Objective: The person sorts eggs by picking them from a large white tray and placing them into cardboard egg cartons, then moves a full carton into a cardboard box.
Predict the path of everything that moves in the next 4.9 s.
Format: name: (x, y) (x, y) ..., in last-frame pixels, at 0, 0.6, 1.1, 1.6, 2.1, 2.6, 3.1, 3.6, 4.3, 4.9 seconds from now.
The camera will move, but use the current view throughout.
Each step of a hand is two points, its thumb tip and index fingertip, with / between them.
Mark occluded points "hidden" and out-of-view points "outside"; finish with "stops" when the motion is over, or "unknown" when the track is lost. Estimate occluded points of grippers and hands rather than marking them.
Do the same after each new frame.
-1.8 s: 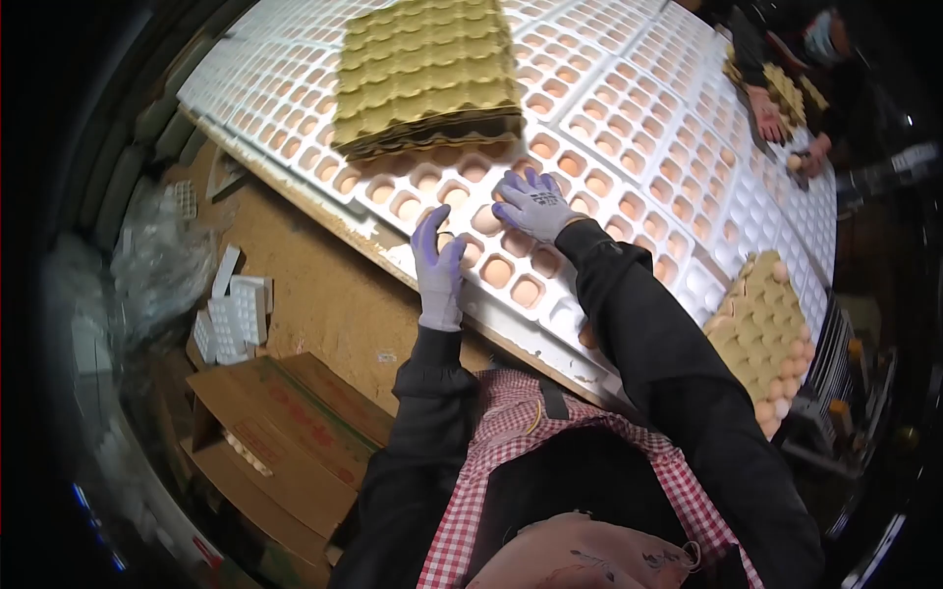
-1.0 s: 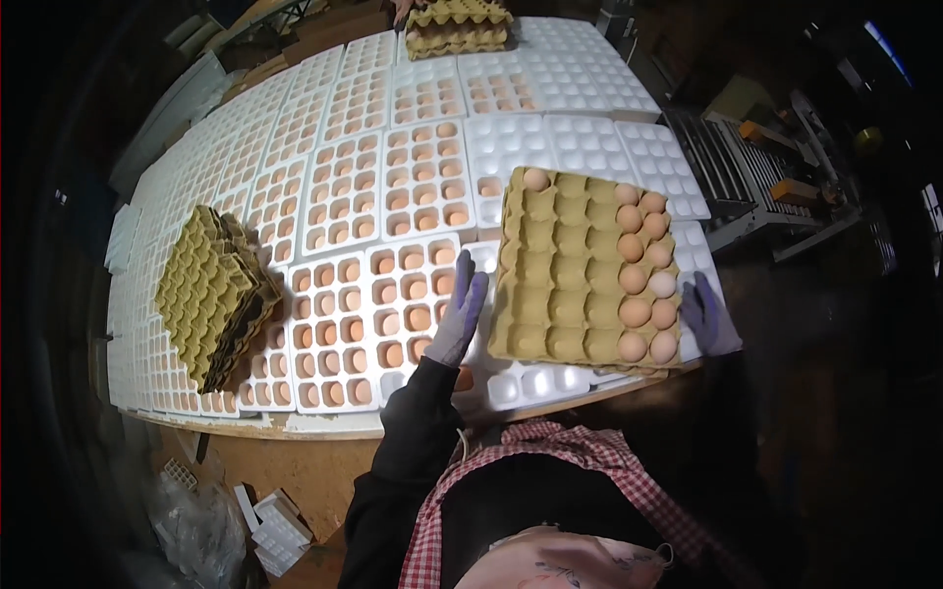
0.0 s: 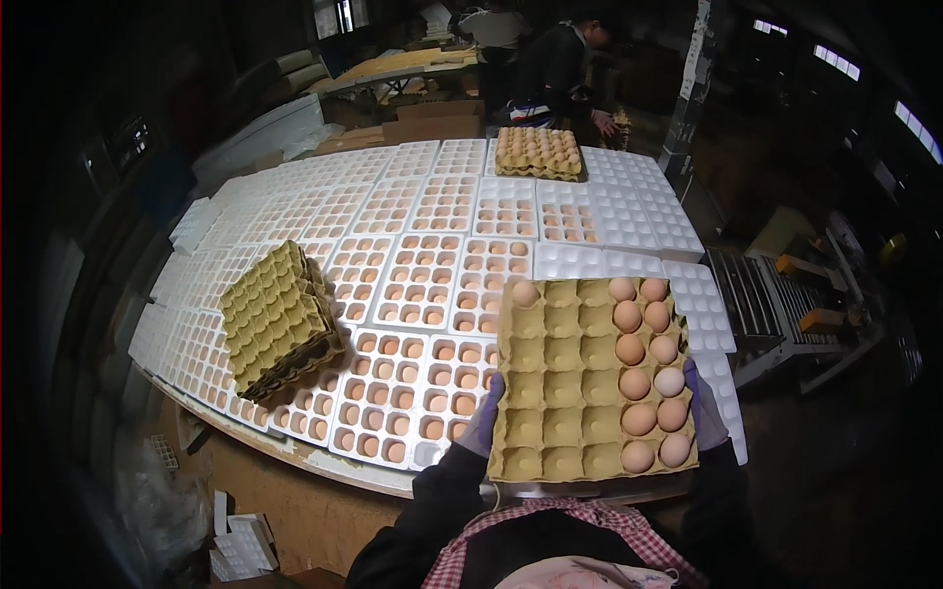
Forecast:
cardboard egg tray: (592, 378) (386, 390) (384, 371) stops
cardboard egg tray: (681, 353) (458, 329) (459, 340) stops
brown egg: (637, 456) (438, 434) (409, 414) hidden hidden hidden hidden hidden hidden hidden
brown egg: (673, 449) (465, 413) (504, 353) (458, 329) (588, 307) hidden hidden hidden hidden hidden
brown egg: (638, 418) (423, 404) (425, 397) (404, 380) hidden hidden hidden hidden hidden hidden
pale egg: (669, 381) (433, 362) (431, 361) (431, 361) (566, 319) hidden hidden hidden hidden hidden
brown egg: (525, 294) (303, 348) (311, 347) (311, 347) (311, 347) (311, 347) (311, 347) (311, 347) (311, 347) hidden
brown egg: hidden hidden hidden hidden hidden hidden hidden hidden (411, 311) (549, 234)
left hand: (494, 373)/(523, 372) (311, 421)/(324, 423) (412, 419)/(399, 401) (407, 407)/(401, 370) (472, 367)/(462, 328) (539, 306)/(537, 291) (532, 271)/(539, 253) (401, 374)/(392, 323) (386, 342)/(377, 317) (378, 326)/(367, 305)
right hand: (690, 364)/(681, 353) (454, 356)/(453, 337) (488, 362)/(485, 341) (454, 358)/(436, 327) (562, 331)/(573, 307) (558, 280)/(562, 264) (568, 282)/(566, 277) (476, 320)/(461, 290) (418, 307)/(414, 288) (541, 238)/(556, 223)

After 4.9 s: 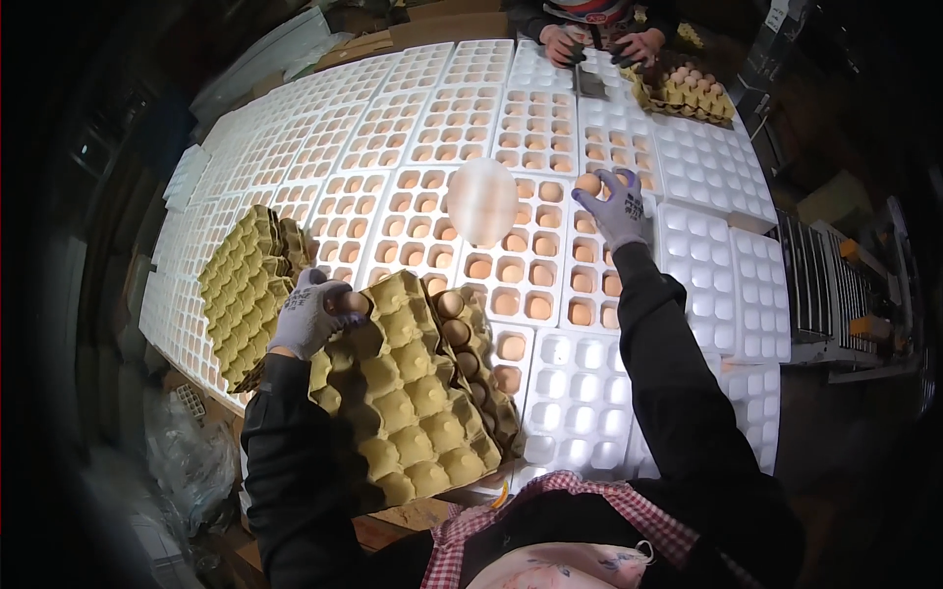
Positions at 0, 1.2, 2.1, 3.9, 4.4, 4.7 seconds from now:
brown egg: (588, 186) (619, 177) hidden hidden hidden hidden
brown egg: (352, 305) (614, 233) hidden hidden hidden hidden
brown egg: hidden hidden hidden (370, 423) (600, 342) (600, 342)
left hand: (359, 321)/(345, 291) (621, 237)/(608, 226) (576, 193)/(572, 173) (366, 479)/(332, 428) (570, 421)/(578, 386) (450, 457)/(437, 424)
right hand: (577, 192)/(598, 170) (619, 180)/(623, 162) (703, 224)/(702, 211) (403, 395)/(389, 367) (604, 415)/(607, 389) (485, 447)/(464, 425)

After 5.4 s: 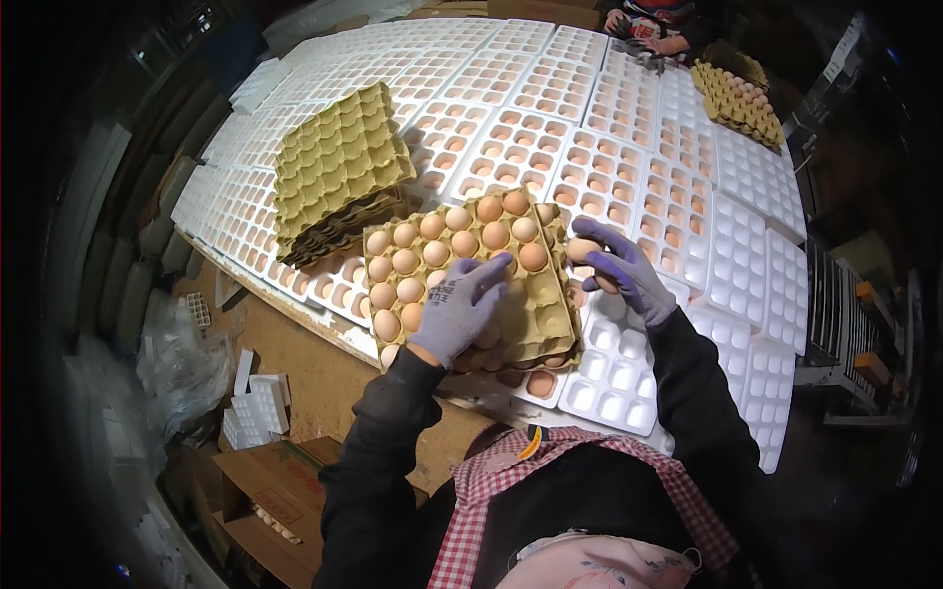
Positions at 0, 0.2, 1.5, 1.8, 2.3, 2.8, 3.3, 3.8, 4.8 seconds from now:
left hand: (503, 292)/(507, 265) (493, 272)/(501, 247) (669, 329)/(673, 310) (636, 322)/(648, 293) (649, 372)/(659, 355) (453, 358)/(462, 317) (437, 319)/(436, 291) (432, 290)/(433, 266) (606, 389)/(620, 363)
right hand: (589, 253)/(576, 223) (538, 268)/(530, 240) (729, 305)/(727, 292) (675, 317)/(674, 303) (598, 297)/(592, 277) (492, 300)/(483, 291) (473, 297)/(464, 263) (478, 282)/(472, 256) (625, 334)/(625, 310)

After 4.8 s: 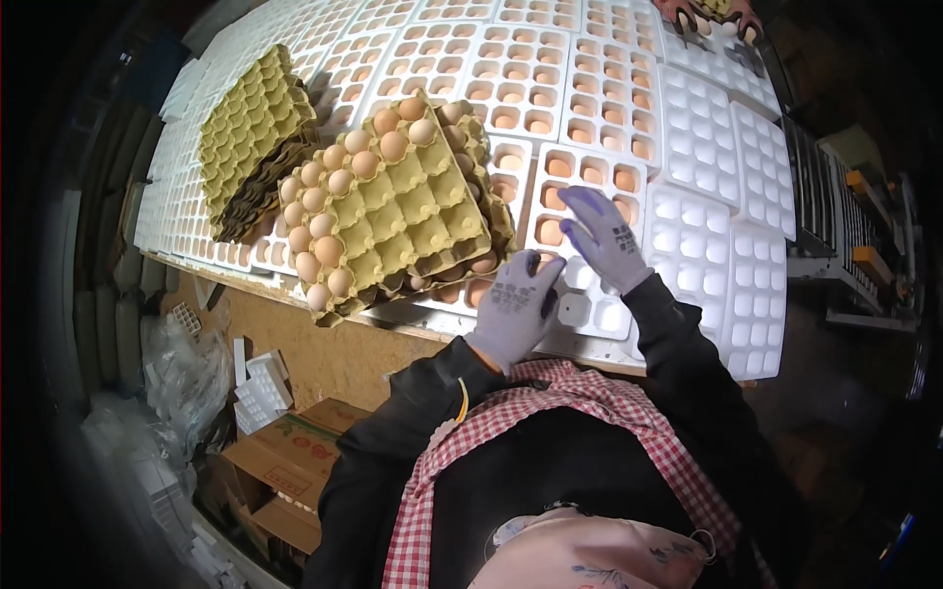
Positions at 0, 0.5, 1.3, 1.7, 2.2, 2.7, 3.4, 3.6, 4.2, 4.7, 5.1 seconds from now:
pale egg: hidden hidden hidden (311, 234) (587, 238) hidden hidden hidden hidden hidden hidden
brown egg: hidden hidden (301, 241) (299, 244) (323, 263) (618, 279) hidden hidden hidden hidden hidden
left hand: (551, 292)/(562, 259) (602, 331)/(619, 308) (313, 280)/(285, 249) (305, 271)/(292, 239) (342, 288)/(310, 244) (612, 308)/(631, 280) (544, 325)/(552, 289) (353, 244)/(331, 207) (330, 205)/(320, 180) (334, 177)/(330, 145) (348, 155)/(339, 129)
right hand: (566, 225)/(562, 198) (625, 203)/(612, 193) (343, 259)/(331, 230) (327, 232)/(317, 201) (577, 259)/(599, 219) (671, 251)/(690, 213) (687, 196)/(690, 186) (696, 196)/(697, 190) (405, 138)/(404, 109) (421, 121)/(425, 86) (452, 140)/(468, 101)

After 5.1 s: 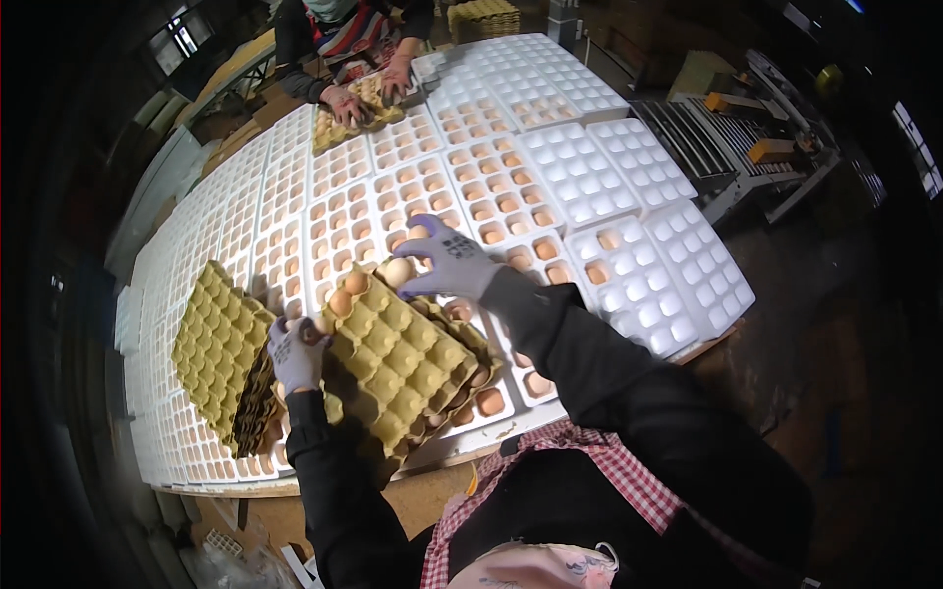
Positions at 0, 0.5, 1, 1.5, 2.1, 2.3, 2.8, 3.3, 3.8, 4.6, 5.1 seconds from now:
left hand: (322, 340)/(304, 320) (618, 240)/(615, 210) (608, 203)/(608, 186) (667, 166)/(666, 149) (510, 288)/(495, 254) (346, 316)/(329, 278) (296, 401)/(286, 407) (302, 382)/(292, 359) (394, 366)/(358, 348) (684, 257)/(682, 236) (693, 303)/(684, 278)
right hand: (407, 294)/(402, 256) (647, 210)/(656, 196) (633, 145)/(635, 131) (698, 186)/(692, 181) (667, 182)/(674, 166) (465, 231)/(441, 190) (327, 327)/(310, 310) (331, 360)/(311, 332) (617, 264)/(626, 232) (699, 226)/(698, 217) (720, 286)/(715, 279)

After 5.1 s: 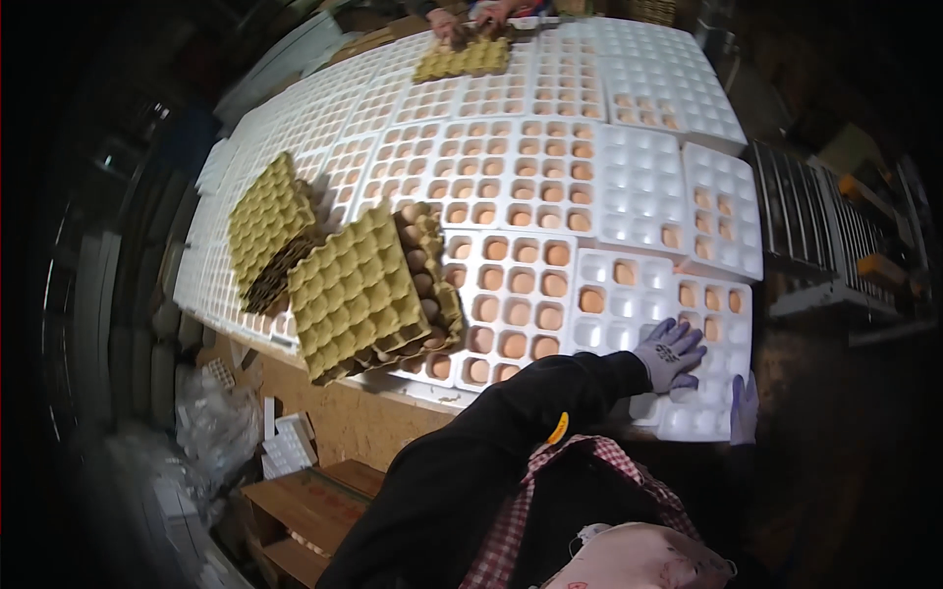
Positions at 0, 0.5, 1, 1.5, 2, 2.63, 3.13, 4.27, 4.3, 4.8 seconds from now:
cardboard egg tray: (358, 292) (360, 315) (246, 252) stops
brown egg: hidden hidden (424, 345) (424, 345) (424, 345) (424, 345) hidden (426, 329) (438, 307) (438, 307)
pale egg: hidden hidden (422, 318) (422, 318) (422, 318) (422, 318) (422, 318) (422, 318) (422, 318) (428, 285)
left hand: (692, 381)/(701, 348) (354, 385)/(341, 342) (267, 256)/(242, 242) (345, 353)/(343, 341) (379, 347)/(375, 322) (548, 285)/(544, 252) (620, 201)/(610, 186) (388, 317)/(381, 295) (382, 312)/(372, 291) (366, 268)/(368, 248)
right hand: (738, 375)/(740, 365) (466, 317)/(468, 288) (426, 337)/(432, 313) (420, 306)/(423, 301) (401, 312)/(392, 278) (635, 233)/(648, 207) (630, 183)/(632, 175) (455, 318)/(451, 312) (459, 296)/(455, 296) (435, 287)/(431, 272)

